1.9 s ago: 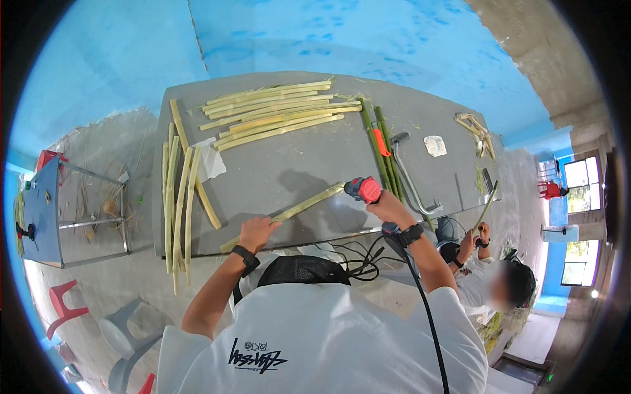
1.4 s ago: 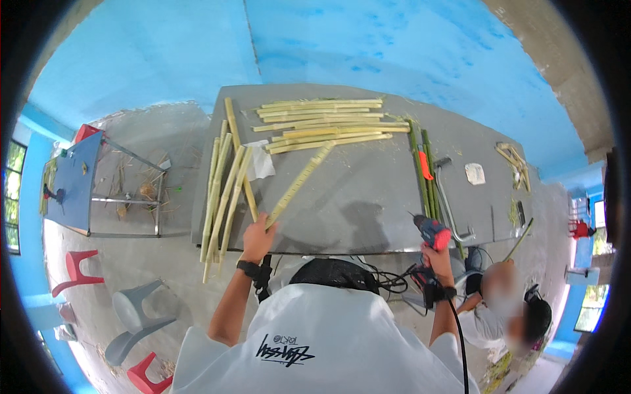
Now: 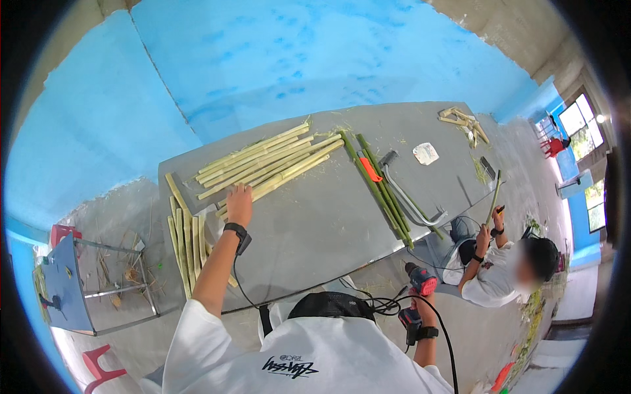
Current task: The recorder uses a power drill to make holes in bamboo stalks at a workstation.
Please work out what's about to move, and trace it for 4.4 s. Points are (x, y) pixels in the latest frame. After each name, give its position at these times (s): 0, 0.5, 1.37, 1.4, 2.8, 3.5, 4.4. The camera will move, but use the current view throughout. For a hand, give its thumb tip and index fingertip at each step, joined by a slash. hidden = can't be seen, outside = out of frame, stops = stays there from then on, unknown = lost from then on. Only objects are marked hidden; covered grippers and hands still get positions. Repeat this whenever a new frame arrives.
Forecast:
red and blue power drill: (422, 281) (410, 261) (399, 251) (399, 250) (394, 234) (393, 226) (390, 229)
peeled yellowish bamboo stalk: (284, 174) (310, 247) (319, 256) stops
left hand: (251, 199)/(247, 186) (273, 277)/(264, 273) (280, 282)/(269, 284) stops
right hand: (410, 293)/(412, 292) (401, 276)/(404, 269) (393, 264)/(396, 259) (393, 262)/(397, 257) (394, 251)/(395, 248) (395, 245)/(396, 241) (394, 245)/(396, 243)

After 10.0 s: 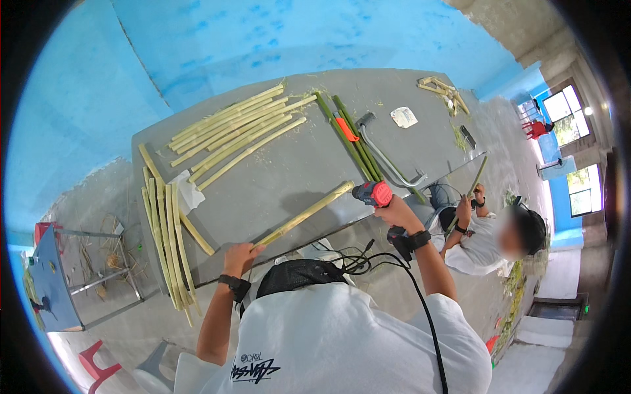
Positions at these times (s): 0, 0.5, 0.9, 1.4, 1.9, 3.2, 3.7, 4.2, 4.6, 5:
right hand: (376, 212)/(379, 208) (371, 213)/(373, 210) (372, 212)/(375, 209) (372, 211)/(375, 207) (370, 209)/(374, 207) (367, 210)/(367, 208) (377, 215)/(378, 212) (368, 223)/(368, 215) (373, 216)/(371, 207) (372, 214)/(371, 210)

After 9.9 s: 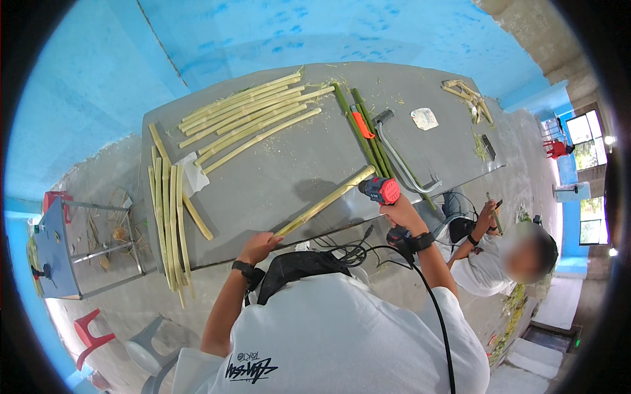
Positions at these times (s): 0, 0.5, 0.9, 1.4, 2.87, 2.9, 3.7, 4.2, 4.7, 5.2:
red and blue power drill: (381, 190) (377, 190) (377, 187) (375, 187) (383, 196) (382, 197) (382, 205) stops
right hand: (383, 210)/(385, 206) (380, 209)/(383, 203) (380, 208)/(382, 202) (380, 206)/(382, 201) (383, 214)/(385, 211) (383, 215)/(385, 211) (381, 220)/(383, 212) stops

